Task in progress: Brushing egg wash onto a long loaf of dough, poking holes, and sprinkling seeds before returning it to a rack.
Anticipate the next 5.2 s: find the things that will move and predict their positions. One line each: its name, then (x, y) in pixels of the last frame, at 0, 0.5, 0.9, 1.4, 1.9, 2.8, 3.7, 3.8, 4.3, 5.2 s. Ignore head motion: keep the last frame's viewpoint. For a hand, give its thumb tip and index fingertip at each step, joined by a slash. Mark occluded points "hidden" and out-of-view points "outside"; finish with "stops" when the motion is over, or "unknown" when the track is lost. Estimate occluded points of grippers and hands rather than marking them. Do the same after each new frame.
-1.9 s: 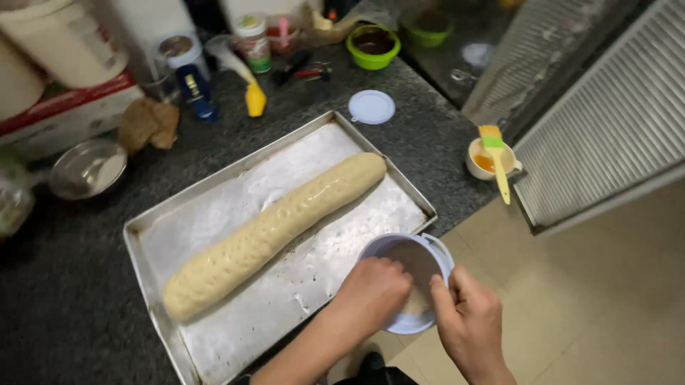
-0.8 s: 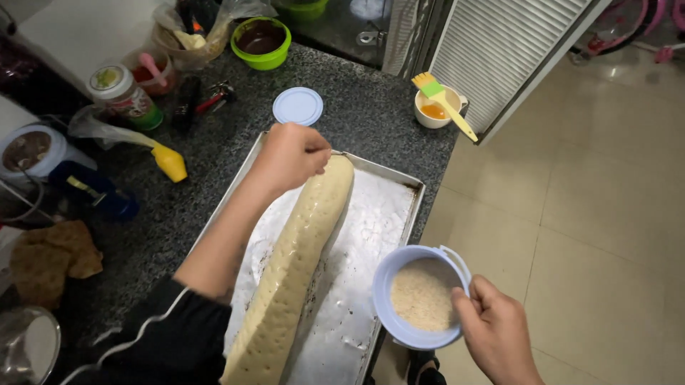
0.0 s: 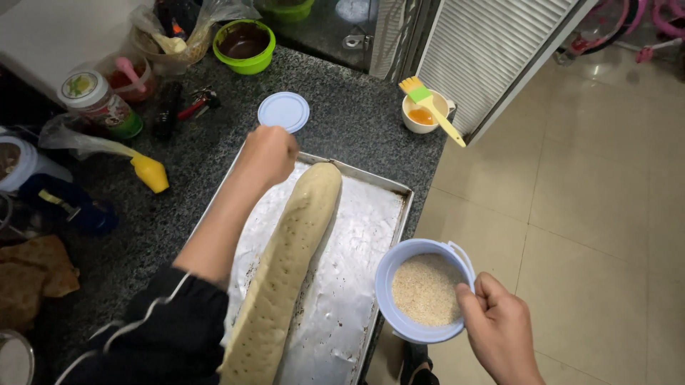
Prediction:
light blue plastic seed bucket: (425, 291) (396, 290) (379, 308) (388, 310) (403, 306) (405, 308) (419, 311) (420, 311) (417, 312) (406, 316)
left hand: (279, 153)/(291, 164) (400, 313)/(394, 300) (374, 307)/(380, 309) (284, 171)/(301, 167) (265, 151)/(272, 156) (277, 174)/(298, 171) (290, 212)/(299, 215) (292, 211)/(298, 213) (255, 186)/(257, 186) (178, 268)/(184, 250)
right hand: (464, 290)/(490, 315) (428, 290)/(452, 314) (406, 297)/(432, 322) (425, 304)/(452, 326) (439, 302)/(466, 328) (442, 305)/(469, 330) (455, 309)/(482, 335) (456, 310)/(483, 336) (456, 310)/(482, 334) (440, 309)/(466, 333)

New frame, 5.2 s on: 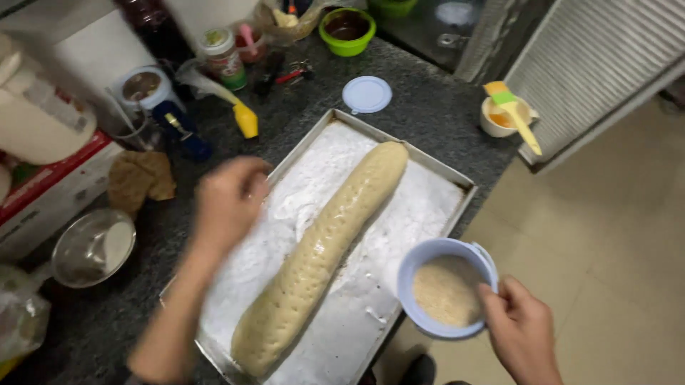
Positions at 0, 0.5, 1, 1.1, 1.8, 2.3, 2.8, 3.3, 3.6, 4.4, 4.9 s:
light blue plastic seed bucket: (446, 289) (445, 316) (417, 325) (411, 324) (425, 329) (431, 325) (413, 320) (390, 334) (384, 331) (402, 339) (404, 348)
left hand: (265, 187)/(272, 175) (432, 324)/(433, 327) (391, 291)/(398, 286) (363, 241)/(370, 235) (334, 142)/(346, 145) (322, 156)/(326, 162) (375, 296)/(394, 289) (380, 352)/(385, 352) (335, 252)/(345, 246) (296, 187)/(311, 180) (279, 217)/(291, 220)
right hand: (483, 290)/(505, 317) (472, 312)/(503, 338) (453, 326)/(479, 354) (448, 326)/(473, 355) (464, 339)/(486, 369) (470, 336)/(493, 367) (448, 326)/(469, 356) (419, 336)/(443, 365) (421, 334)/(441, 365) (439, 347)/(461, 379) (443, 355)/outside

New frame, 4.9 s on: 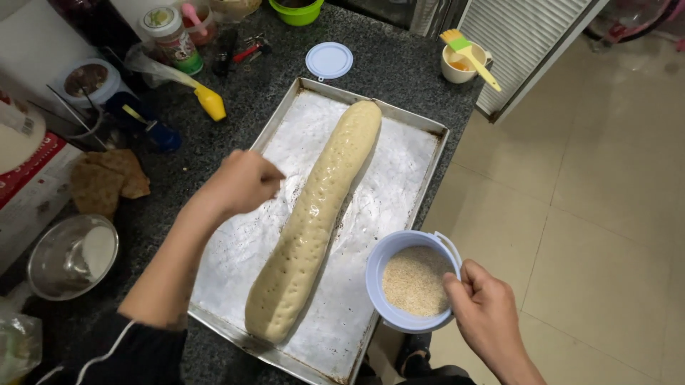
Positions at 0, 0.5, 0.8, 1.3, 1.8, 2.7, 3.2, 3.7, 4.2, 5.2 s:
light blue plastic seed bucket: (413, 281) (413, 301) (405, 330) (392, 316) (400, 320) (372, 321) (363, 339) (378, 335) (390, 330) (369, 341)
left hand: (271, 183)/(283, 185) (408, 319)/(405, 318) (402, 348)/(402, 352) (311, 245)/(318, 233) (273, 200)/(285, 196) (372, 342)/(368, 331) (351, 354)/(365, 345) (280, 252)/(291, 240) (254, 221)/(272, 220) (344, 359)/(360, 334)
right hand: (449, 279)/(473, 300) (435, 297)/(460, 314) (429, 319)/(458, 333) (427, 307)/(453, 327) (436, 315)/(463, 336) (398, 316)/(423, 336) (390, 329)/(417, 350) (414, 325)/(439, 347) (428, 322)/(452, 344) (397, 331)/(420, 351)

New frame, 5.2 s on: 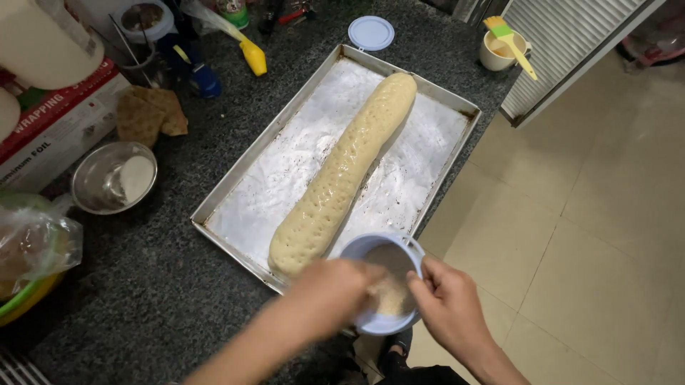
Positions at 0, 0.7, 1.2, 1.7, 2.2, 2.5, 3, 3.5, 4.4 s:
light blue plastic seed bucket: (384, 282) (366, 293) (383, 292) (390, 289) (364, 293) (345, 305) (368, 291) (385, 290) (408, 278)
left hand: (359, 294)/(376, 275) (323, 267)/(332, 268) (284, 215)/(297, 207) (267, 203)/(283, 197) (359, 310)/(359, 302) (342, 326)/(344, 330) (264, 243)/(273, 237) (251, 208)/(259, 197) (286, 179)/(296, 175)
right hand: (411, 277)/(433, 295) (399, 287)/(411, 307) (420, 289)/(443, 307) (429, 285)/(453, 305) (393, 290)/(410, 307) (375, 299)/(399, 313) (403, 284)/(424, 301) (419, 285)/(439, 302) (445, 276)/(470, 292)

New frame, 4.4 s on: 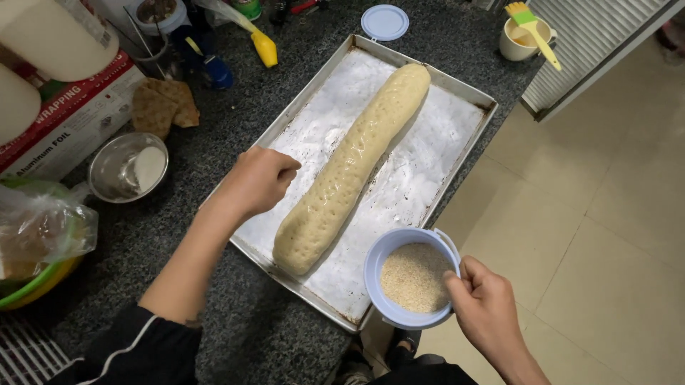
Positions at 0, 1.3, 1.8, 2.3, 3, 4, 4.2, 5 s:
light blue plastic seed bucket: (412, 278) (461, 210) (497, 153) (517, 94) outside outside stops
metal baking tray with long dough loaf: (352, 171) (352, 171) (352, 171) (352, 171) (352, 171) (352, 171) (363, 161) (338, 194)
left hand: (291, 174)/(301, 171) (363, 167)/(368, 161) (374, 103)/(380, 104) (402, 57)/(399, 67) (403, 77)/(405, 63) (296, 255)/(283, 247) (247, 286)/(240, 285) (251, 271)/(256, 275)
right hand: (451, 278)/(476, 296) (481, 207)/(507, 217) (525, 163)/(555, 173) (544, 105)/(570, 111) (506, 12)/(519, 19) (455, 35)/(454, 49) (455, 87)/(455, 102) (459, 191)/(455, 199)

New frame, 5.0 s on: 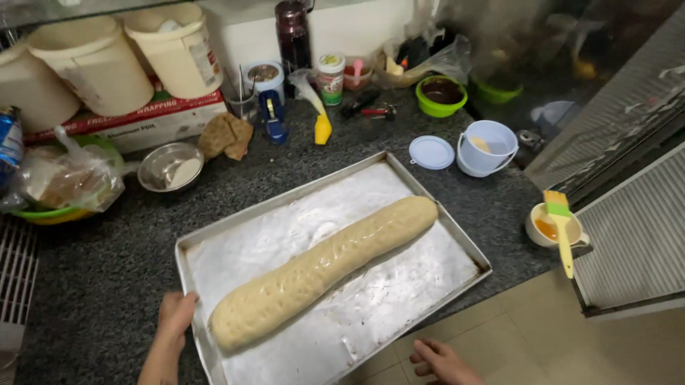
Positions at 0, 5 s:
metal baking tray with long dough loaf: (326, 273) (663, 186)
right hand: (417, 341)/(414, 345) outside

